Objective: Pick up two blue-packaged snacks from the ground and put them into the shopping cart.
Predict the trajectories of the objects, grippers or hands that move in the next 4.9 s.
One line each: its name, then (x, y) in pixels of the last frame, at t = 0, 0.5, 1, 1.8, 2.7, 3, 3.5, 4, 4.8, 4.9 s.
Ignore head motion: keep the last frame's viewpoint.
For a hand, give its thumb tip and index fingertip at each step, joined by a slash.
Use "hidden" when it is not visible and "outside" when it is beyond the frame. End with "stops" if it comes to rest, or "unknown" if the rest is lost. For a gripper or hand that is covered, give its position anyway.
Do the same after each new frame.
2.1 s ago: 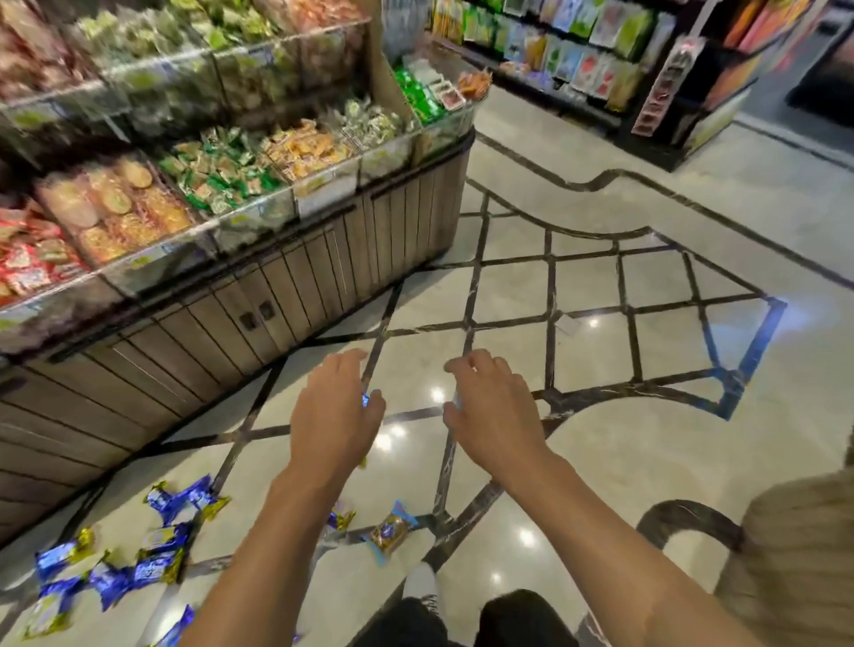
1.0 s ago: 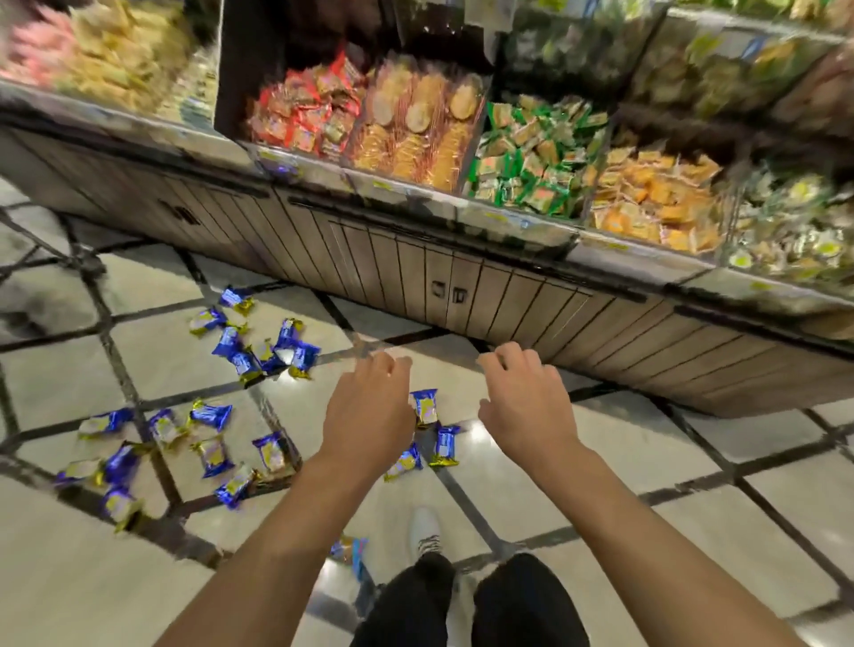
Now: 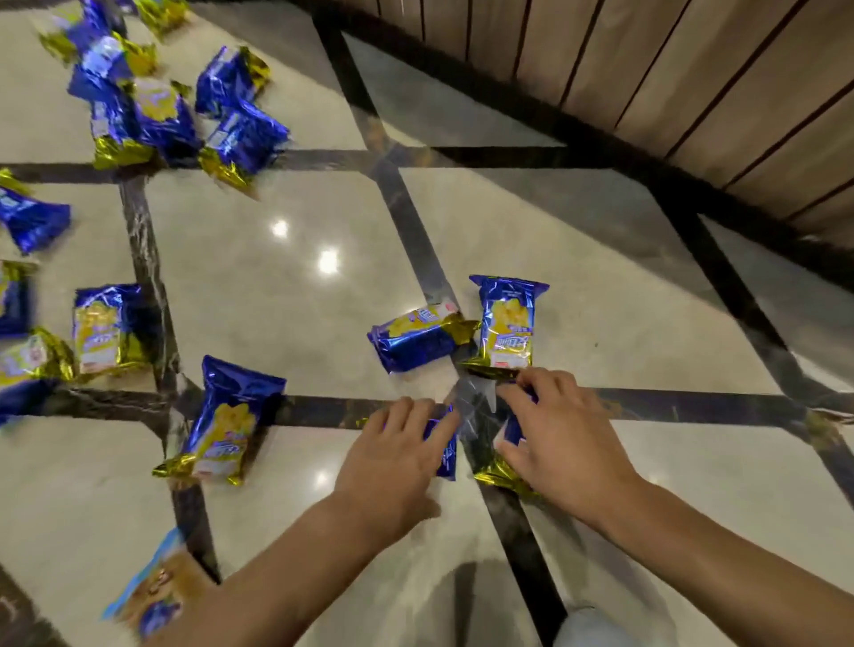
blue and gold snack pack: (434, 438) (441, 430) (429, 415) hidden hidden hidden hidden hidden hidden hidden
blue and gold snack pack: (508, 447) (510, 419) (500, 414) hidden hidden hidden hidden hidden hidden hidden
left hand: (442, 490)/(458, 394) (448, 442)/(438, 370) (448, 428)/(432, 371) unknown
right hand: (496, 446)/(500, 395) (496, 449)/(490, 413) (498, 444)/(484, 384) unknown

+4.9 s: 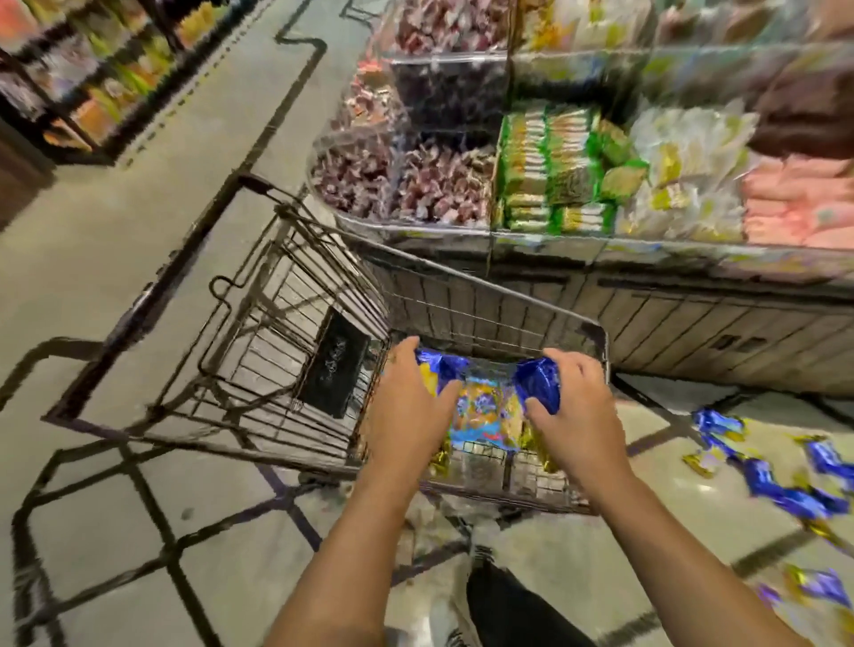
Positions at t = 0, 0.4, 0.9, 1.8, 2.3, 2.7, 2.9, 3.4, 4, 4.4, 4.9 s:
blue and gold snack pack: (436, 374) (467, 345) (463, 382) (525, 436) (612, 512) hidden hidden hidden hidden hidden hidden
blue and gold snack pack: (536, 388) (526, 370) (524, 412) (533, 421) (533, 421) hidden hidden hidden hidden hidden hidden
left hand: (459, 378)/(413, 336) (479, 364)/(453, 331) (470, 397)/(447, 370) (513, 385)/(517, 343) outside outside outside unknown
right hand: (533, 400)/(547, 352) (521, 370)/(537, 342) (513, 410)/(535, 386) (547, 406)/(566, 374) outside unknown

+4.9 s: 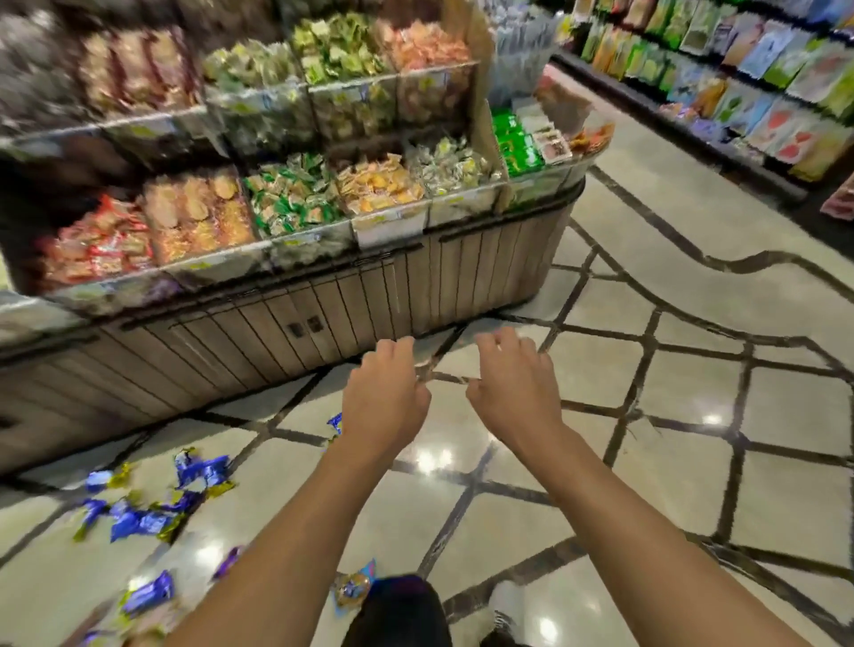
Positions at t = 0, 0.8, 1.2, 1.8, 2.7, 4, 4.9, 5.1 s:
blue and gold snack pack: (334, 455) (334, 455) (334, 455) (334, 455) (294, 439) outside hidden hidden
blue and gold snack pack: (336, 424) (336, 424) (336, 424) (336, 424) (318, 415) outside hidden hidden
left hand: (422, 379)/(410, 337) (269, 337)/(246, 319) (274, 374)/(250, 366) (330, 443)/(313, 434) (301, 440)/(284, 435) outside unknown
right hand: (476, 372)/(479, 338) (328, 283)/(311, 273) (308, 332)/(292, 321) (335, 426)/(327, 414) (322, 420)/(303, 406) outside unknown

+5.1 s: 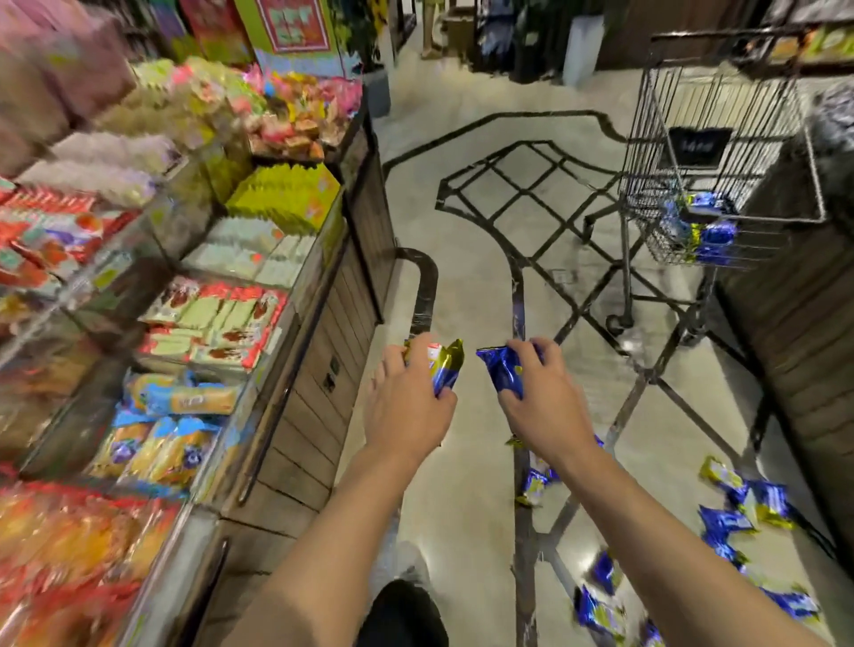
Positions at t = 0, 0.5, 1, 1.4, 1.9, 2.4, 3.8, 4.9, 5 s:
blue and gold snack pack: (443, 363) (452, 97) (540, 13) outside outside (775, 28) (738, 142) hidden hidden
blue and gold snack pack: (503, 371) (509, 188) (569, 105) (631, 80) (730, 80) (760, 115) (720, 189) hidden hidden
left hand: (445, 381)/(429, 331) (469, 185)/(466, 150) (538, 101)/(541, 72) (607, 77)/(615, 53) (711, 76)/(729, 54) (744, 99)/(761, 84) (711, 180)/(718, 176) (684, 152)/(713, 153) (659, 165)/(689, 167)
right hand: (506, 391)/(511, 344) (506, 202)/(521, 175) (562, 119)/(581, 95) (623, 90)/(646, 74) (719, 88)/(750, 76) (745, 117)/(779, 110) (715, 182)/(742, 187) (667, 155)/(693, 156) (635, 167)/(657, 169)

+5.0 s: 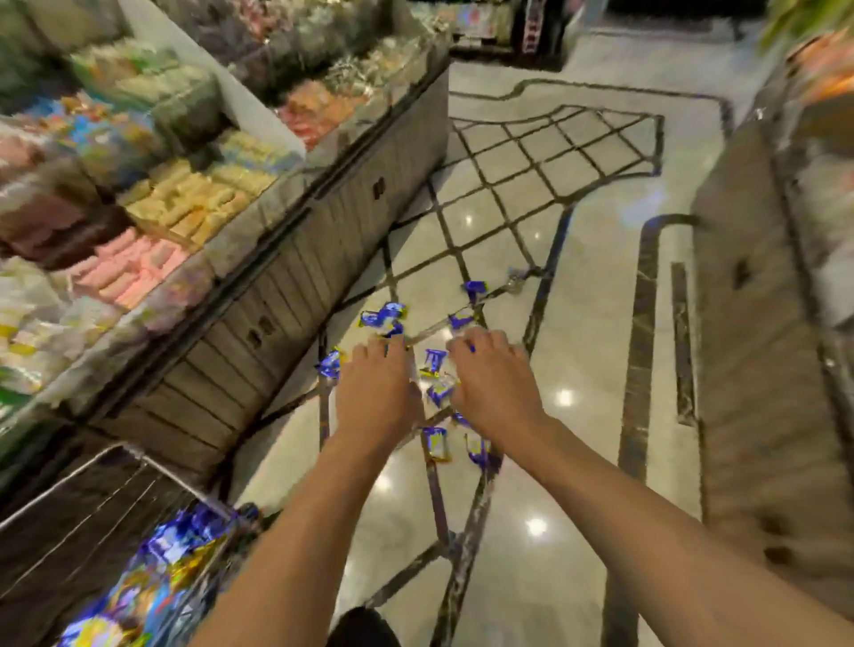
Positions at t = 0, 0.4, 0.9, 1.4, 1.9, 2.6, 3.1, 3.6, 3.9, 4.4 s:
left hand: (411, 384)/(399, 341) (547, 314)/(541, 281) (584, 198)/(580, 179) (575, 110)/(562, 96) (529, 99)/(510, 90) (523, 95)/(506, 97) (522, 116)/(509, 123) (514, 139)/(509, 148) (511, 194)/(508, 204) (501, 268)/(500, 280)
right hand: (458, 379)/(452, 339) (600, 316)/(603, 281) (633, 201)/(632, 176) (609, 115)/(600, 96) (555, 89)/(543, 79) (514, 89)/(498, 88) (508, 109)/(491, 110) (494, 140)/(481, 147) (491, 193)/(480, 198) (483, 273)/(469, 278)

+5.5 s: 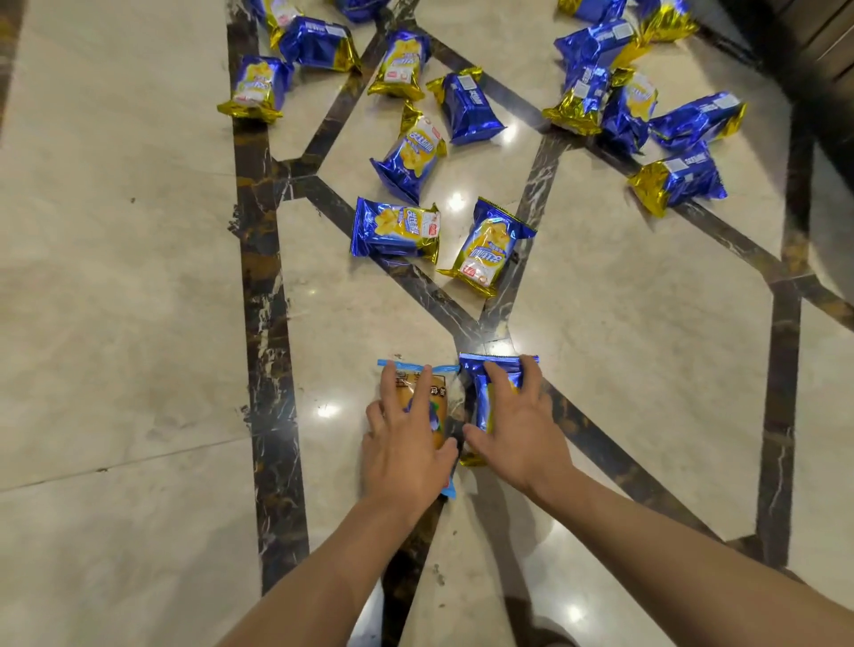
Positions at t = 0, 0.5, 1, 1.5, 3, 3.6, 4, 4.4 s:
light-blue blueberry bread packet: (419, 407) (306, 195) hidden hidden hidden hidden hidden hidden
blue and gold snack pack: (491, 398) (502, 210) hidden hidden hidden hidden hidden outside
left hand: (454, 434)/(422, 362) (379, 296)/(319, 79) unknown
right hand: (466, 425)/(488, 362) (472, 308)/(478, 139) unknown

